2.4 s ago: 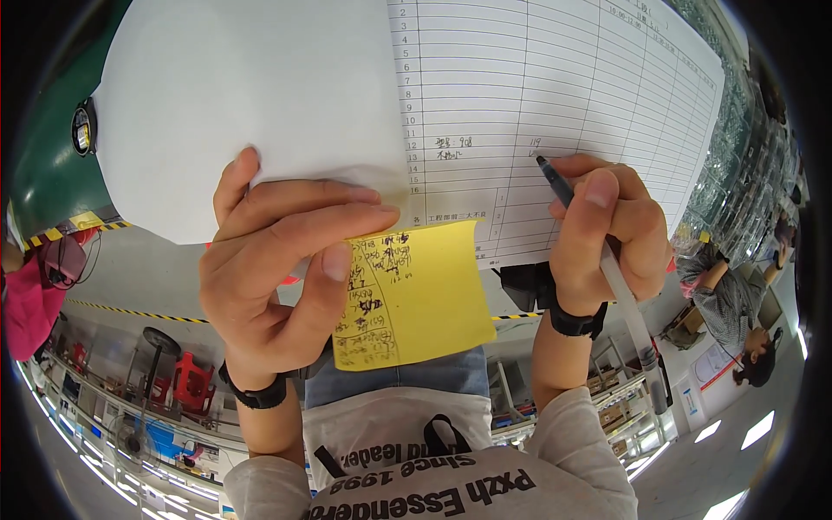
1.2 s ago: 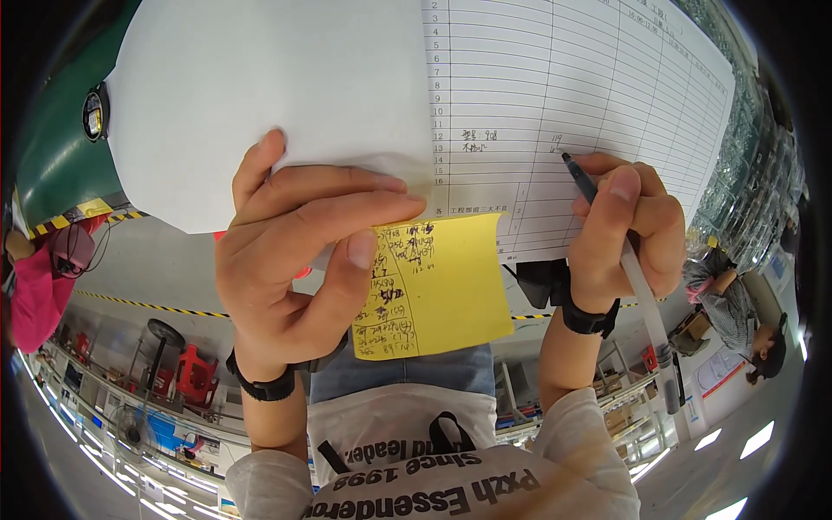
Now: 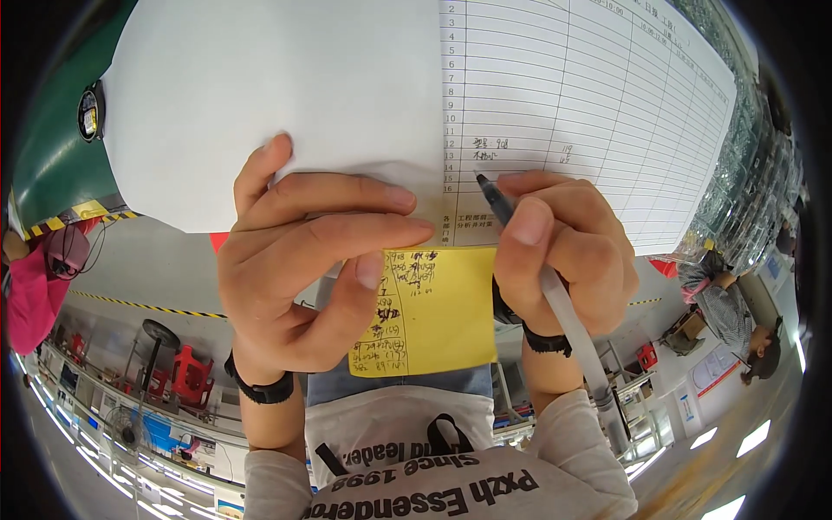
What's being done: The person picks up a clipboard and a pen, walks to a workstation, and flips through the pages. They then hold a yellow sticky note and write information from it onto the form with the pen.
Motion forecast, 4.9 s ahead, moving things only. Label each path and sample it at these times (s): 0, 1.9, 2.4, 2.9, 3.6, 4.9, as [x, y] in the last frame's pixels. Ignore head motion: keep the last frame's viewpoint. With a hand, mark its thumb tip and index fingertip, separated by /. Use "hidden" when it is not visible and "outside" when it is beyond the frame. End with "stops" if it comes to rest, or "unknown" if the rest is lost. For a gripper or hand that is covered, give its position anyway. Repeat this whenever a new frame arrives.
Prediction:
translucent pen with black grip: [553, 286] [550, 285] [558, 282] [558, 284] [571, 290] [570, 285]
yellow sticky note with handwriting: [422, 311] hidden [428, 296] [428, 296] [429, 294] hidden
right hand: [496, 194]/[535, 233] [510, 191]/[543, 239] [520, 186]/[551, 234] [520, 193]/[548, 238] [547, 194]/[558, 231] [535, 197]/[564, 227]

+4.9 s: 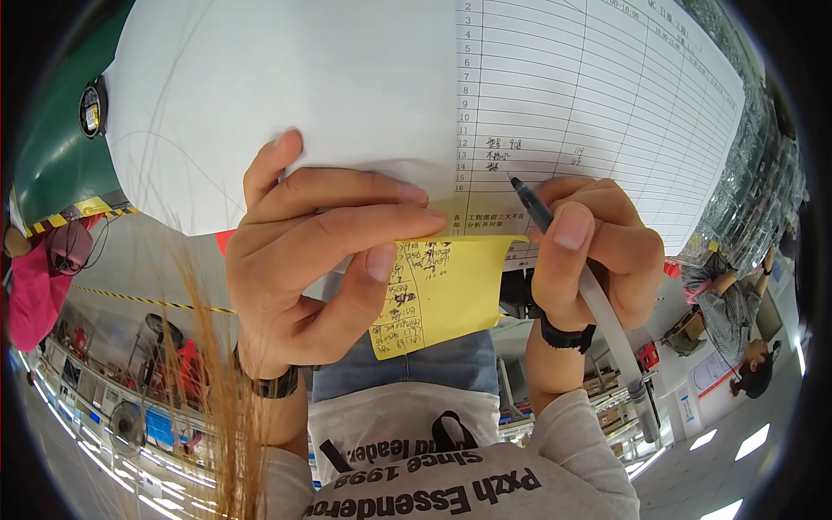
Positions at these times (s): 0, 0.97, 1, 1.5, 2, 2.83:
translucent pen with black grip: [590, 287] [611, 295] [611, 294] [590, 287] [579, 287] [580, 289]
right hand: [559, 200]/[585, 230] [568, 200]/[596, 246] [569, 200]/[597, 247] [564, 198]/[584, 231] [547, 192]/[574, 243] [550, 192]/[574, 247]

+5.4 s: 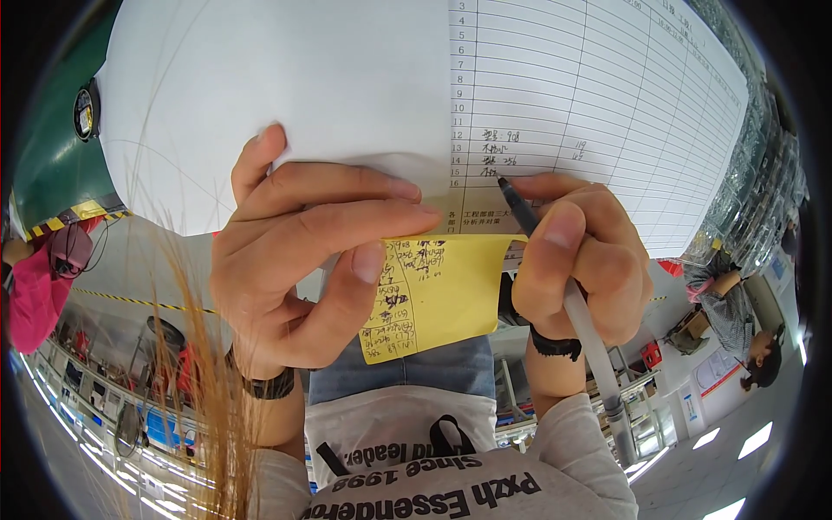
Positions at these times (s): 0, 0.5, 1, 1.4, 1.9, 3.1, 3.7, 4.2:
translucent pen with black grip: [573, 299] [571, 300] [573, 301] [644, 282] [642, 262] hidden [641, 275] [624, 283]
right hand: [544, 195]/[567, 254] [541, 196]/[564, 256] [548, 195]/[569, 253] [622, 233]/[655, 233] [584, 198]/[641, 213] unknown

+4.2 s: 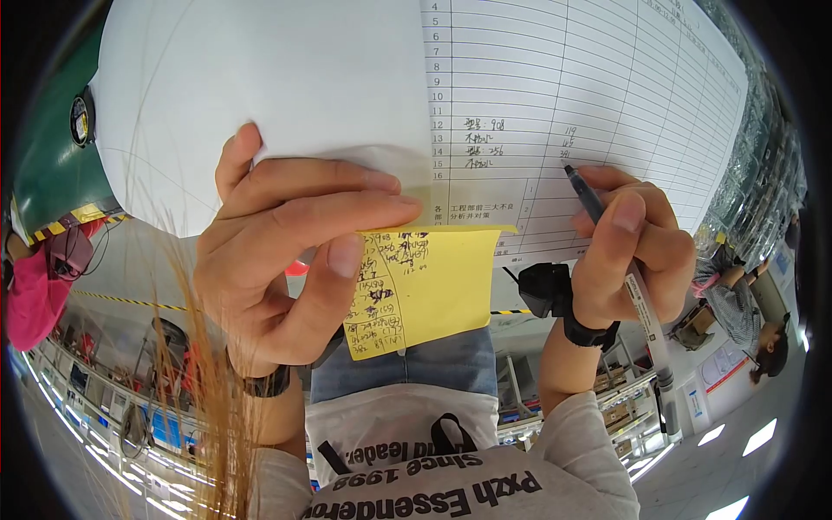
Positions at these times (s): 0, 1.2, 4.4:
translucent pen with black grip: [630, 276] [641, 300] [568, 298]
right hand: [610, 185]/[628, 234] [628, 214]/[632, 260] [538, 190]/[563, 257]

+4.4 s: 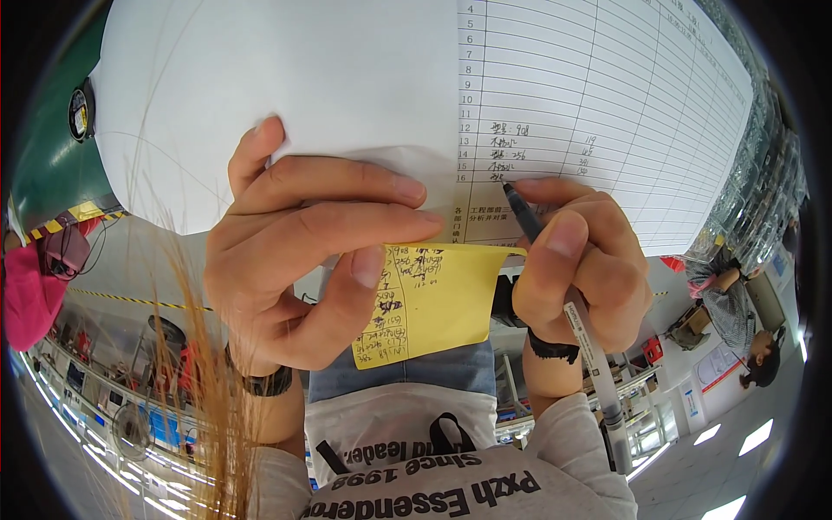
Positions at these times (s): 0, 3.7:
translucent pen with black grip: [572, 305] [608, 305]
right hand: [546, 202]/[568, 266] [588, 217]/[609, 266]

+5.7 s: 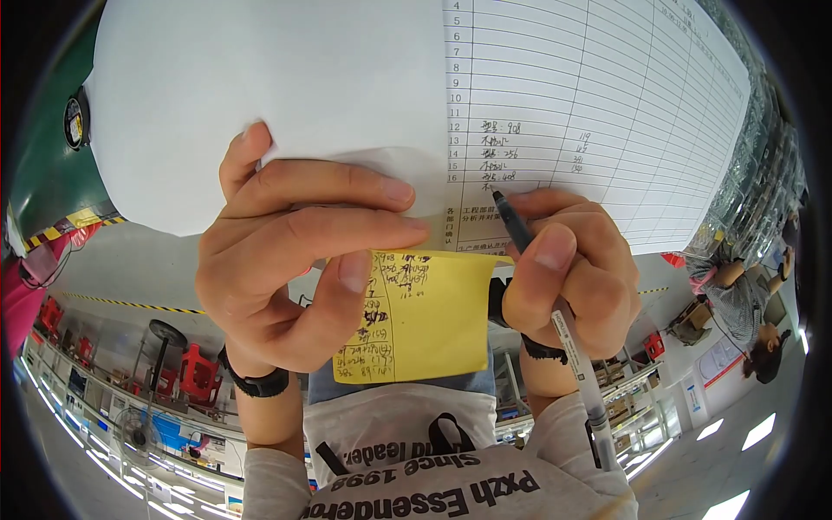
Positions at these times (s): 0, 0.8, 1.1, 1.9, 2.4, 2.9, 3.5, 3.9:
translucent pen with black grip: [559, 312] [631, 283] [636, 292] [696, 265] [687, 255] [687, 267] [670, 265] [669, 262]
yellow sticky note with handwriting: hidden [420, 306] [423, 310] [581, 303] [579, 288] [571, 291] stops
right hand: [534, 219]/[565, 269] [624, 200]/[626, 232] [632, 201]/[630, 236] [666, 203]/[689, 204] [663, 185]/[679, 207] [670, 188]/[673, 223] [635, 180]/[656, 215] [634, 173]/[657, 211]

